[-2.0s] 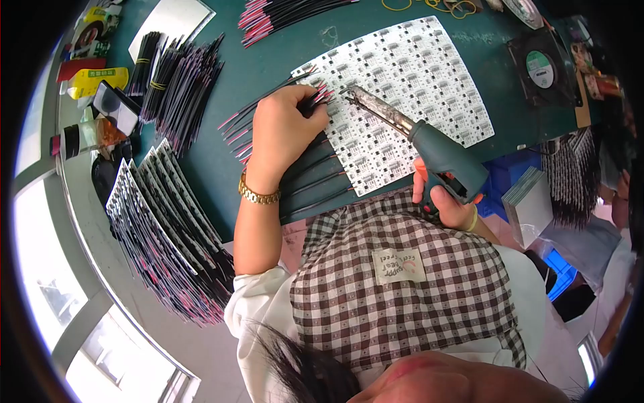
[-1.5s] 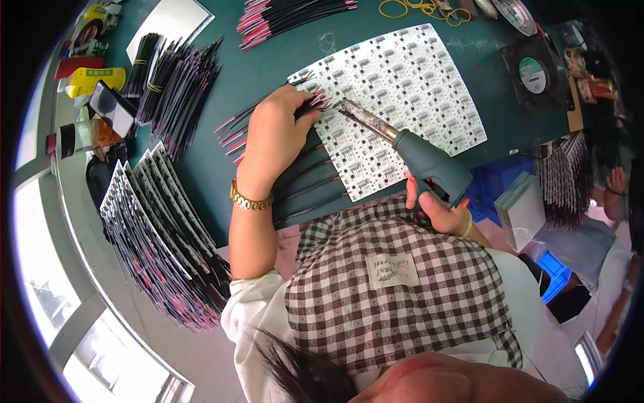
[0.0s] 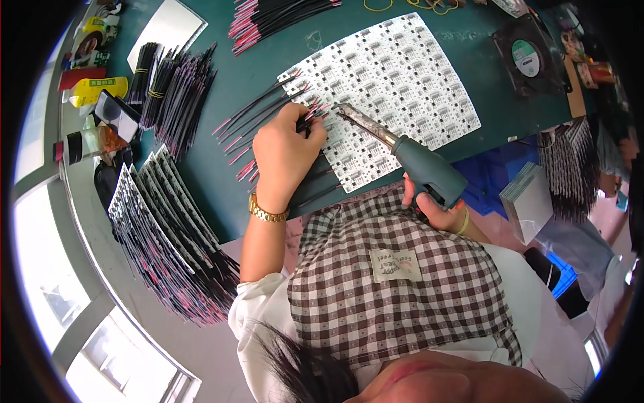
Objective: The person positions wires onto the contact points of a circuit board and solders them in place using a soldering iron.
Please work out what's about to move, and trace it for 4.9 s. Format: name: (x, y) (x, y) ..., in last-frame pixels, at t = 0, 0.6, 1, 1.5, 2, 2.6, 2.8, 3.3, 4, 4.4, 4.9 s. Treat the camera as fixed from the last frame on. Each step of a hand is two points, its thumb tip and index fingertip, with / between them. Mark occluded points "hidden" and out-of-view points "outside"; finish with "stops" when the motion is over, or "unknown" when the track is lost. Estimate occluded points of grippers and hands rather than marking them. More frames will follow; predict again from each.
dark green soldering gun: (411, 155) (422, 151) (411, 157) (418, 154) (420, 155) (410, 153) (410, 153) (425, 157) (416, 157) (428, 161) (417, 162)
handful of black wires with red tips: (303, 123) (303, 122) (303, 121) (303, 119) (301, 109) (300, 112) (301, 113) (302, 101) (307, 100) (307, 105) (308, 106)
right hand: (416, 200)/(407, 171) (426, 202)/(411, 169) (409, 199)/(411, 183) (420, 204)/(407, 179) (425, 205)/(408, 171) (416, 201)/(403, 174) (416, 201)/(405, 173) (426, 206)/(412, 176) (416, 206)/(406, 183) (430, 210)/(414, 172) (416, 209)/(407, 185)

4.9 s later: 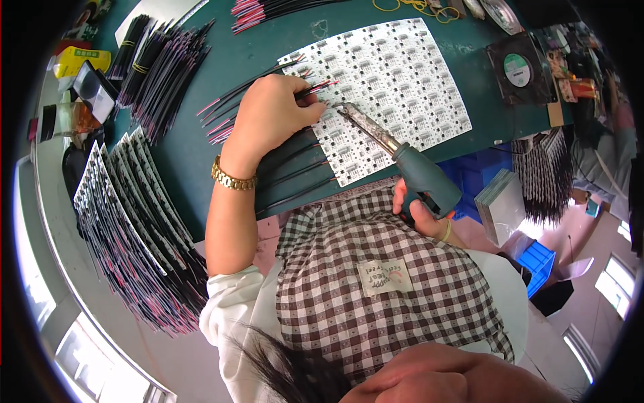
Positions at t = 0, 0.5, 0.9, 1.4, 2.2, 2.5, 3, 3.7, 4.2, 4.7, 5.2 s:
dark green soldering gun: (409, 161) (431, 160) (436, 158) (420, 166) (424, 153) (416, 153) (412, 158) (424, 155) (433, 155) (422, 166) (404, 171)
handful of black wires with red tips: (303, 96) (300, 98) (256, 96) (305, 122) (305, 120) (308, 131) (309, 138) (310, 136) (217, 105) (307, 134) (298, 132)
left hand: (320, 109)/(306, 103) (315, 111)/(304, 103) (278, 86)/(275, 71) (298, 121)/(317, 110) (297, 114)/(322, 107) (301, 122)/(316, 111) (301, 124)/(319, 112) (304, 123)/(323, 111) (226, 96)/(215, 88) (318, 133)/(310, 124) (319, 121)/(312, 112)
right hand: (408, 208)/(396, 184) (425, 207)/(413, 172) (432, 207)/(421, 171) (421, 214)/(404, 175) (419, 197)/(409, 166) (420, 202)/(403, 165) (417, 203)/(400, 173) (423, 198)/(408, 172) (433, 201)/(418, 169) (426, 215)/(407, 178) (397, 215)/(399, 201)

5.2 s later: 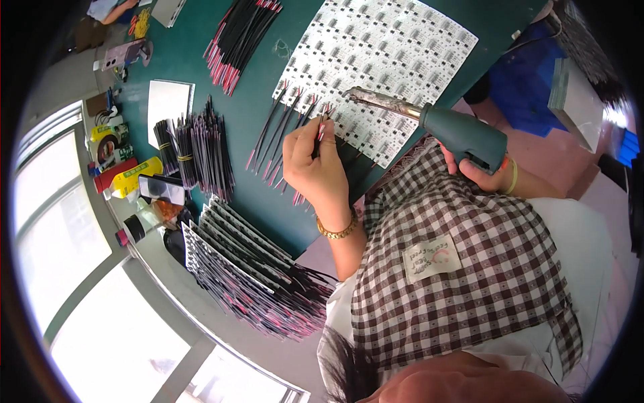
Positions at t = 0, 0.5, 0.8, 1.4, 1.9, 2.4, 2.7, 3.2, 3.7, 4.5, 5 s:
dark green soldering gun: (437, 121) (439, 126) (438, 127) (432, 129) (438, 127) (434, 126) (429, 131) (439, 125) (438, 129) (444, 132) (442, 136)
handful of black wires with red tips: (316, 143) (323, 140) (324, 140) (325, 138) (318, 132) stops
left hand: (327, 124)/(317, 120) (335, 127)/(328, 128) (335, 127)/(326, 128) (337, 127)/(329, 126) (334, 127)/(325, 125) (337, 128)/(324, 122) (337, 128)/(324, 123) (336, 127)/(326, 124) (339, 129)/(327, 125) (337, 127)/(328, 124) (342, 129)/(331, 124)
right hand: (453, 169)/(446, 154) (454, 173)/(447, 160) (453, 174)/(446, 160) (450, 171)/(447, 163) (464, 172)/(445, 146) (458, 173)/(446, 152) (450, 176)/(441, 153) (460, 171)/(454, 156) (459, 176)/(454, 154) (461, 171)/(456, 166) (459, 174)/(454, 162)

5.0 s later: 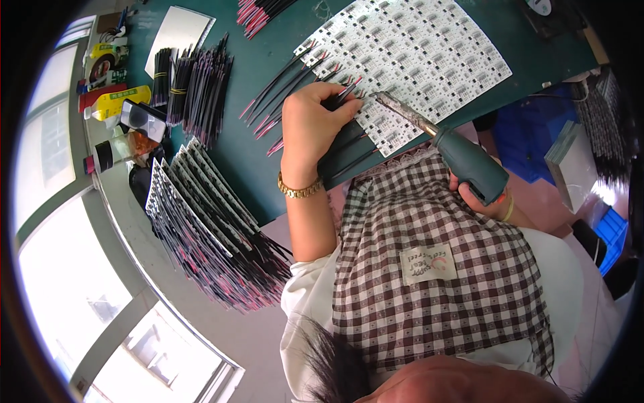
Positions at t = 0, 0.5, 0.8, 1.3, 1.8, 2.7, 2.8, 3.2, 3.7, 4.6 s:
dark green soldering gun: (449, 145) (460, 144) (468, 146) (471, 142) (475, 136) (471, 143) (472, 143) (470, 148) (478, 149) (486, 138)
handful of black wires with red tips: (333, 102) (319, 108) (319, 125) (352, 124) (362, 126) (351, 129) (350, 129) (355, 130) (361, 131) (300, 169)
left hand: (355, 106)/(345, 98) (347, 108)/(340, 97) (338, 109)/(332, 105) (360, 120)/(357, 110) (369, 122)/(363, 115) (364, 125)/(356, 118) (364, 125)/(355, 118) (364, 126)/(356, 119) (372, 124)/(363, 118) (365, 131)/(371, 116)
right hand: (453, 185)/(453, 173) (458, 183)/(454, 174) (468, 190)/(458, 151) (470, 190)/(460, 168) (482, 188)/(462, 150) (478, 192)/(465, 171) (480, 192)/(466, 171) (478, 194)/(469, 176) (486, 202)/(469, 171) (498, 194)/(474, 162)

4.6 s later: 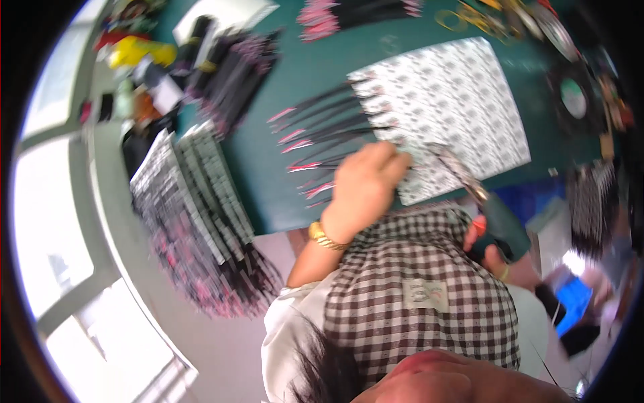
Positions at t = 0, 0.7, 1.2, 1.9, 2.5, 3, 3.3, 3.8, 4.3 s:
dark green soldering gun: (491, 208) (528, 151) (529, 156) (528, 160) (543, 199) (500, 211) (485, 226) (474, 222) (485, 227)
handful of black wires with red tips: (324, 188) (342, 193) (345, 208) (344, 200) (334, 196) (326, 193) stops
left hand: (394, 173)/(404, 161) (424, 195)/(433, 179) (425, 210)/(432, 198) (423, 201)/(429, 186) (412, 196)/(419, 180) (385, 182)/(405, 170) stops
right hand: (491, 255)/(474, 223) (541, 195)/(508, 162) (544, 200)/(508, 171) (535, 201)/(505, 174) (520, 234)/(524, 199) (491, 249)/(485, 209) (479, 263)/(474, 240) (467, 259)/(467, 239) (472, 265)/(469, 245)

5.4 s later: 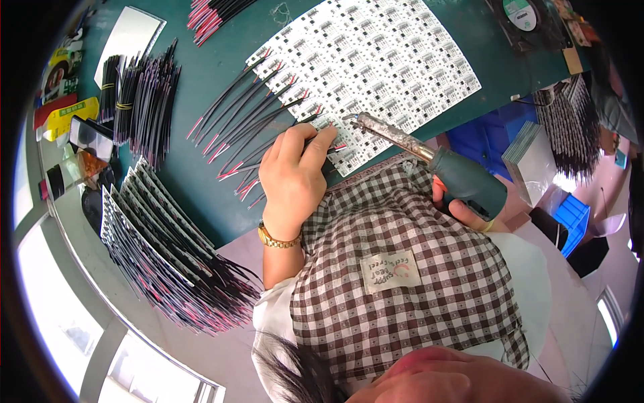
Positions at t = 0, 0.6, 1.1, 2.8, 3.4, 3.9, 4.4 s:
dark green soldering gun: (444, 166) (434, 167) (450, 162) (429, 175) (435, 176) stops
handful of black wires with red tips: (253, 183) (251, 182) (250, 185) (313, 160) (309, 159) (310, 158) (305, 158)
left hand: (316, 152)/(329, 131) (317, 153)/(331, 133) (315, 156)/(331, 133) (322, 151)/(320, 149) (327, 153)/(322, 147) (326, 154)/(323, 147) (320, 149)/(318, 143)
right hand: (456, 212)/(436, 178) (437, 211)/(434, 183) (444, 203)/(437, 182) (431, 215)/(430, 192) (440, 216)/(438, 192) (441, 217)/(437, 185) (449, 218)/(442, 186)

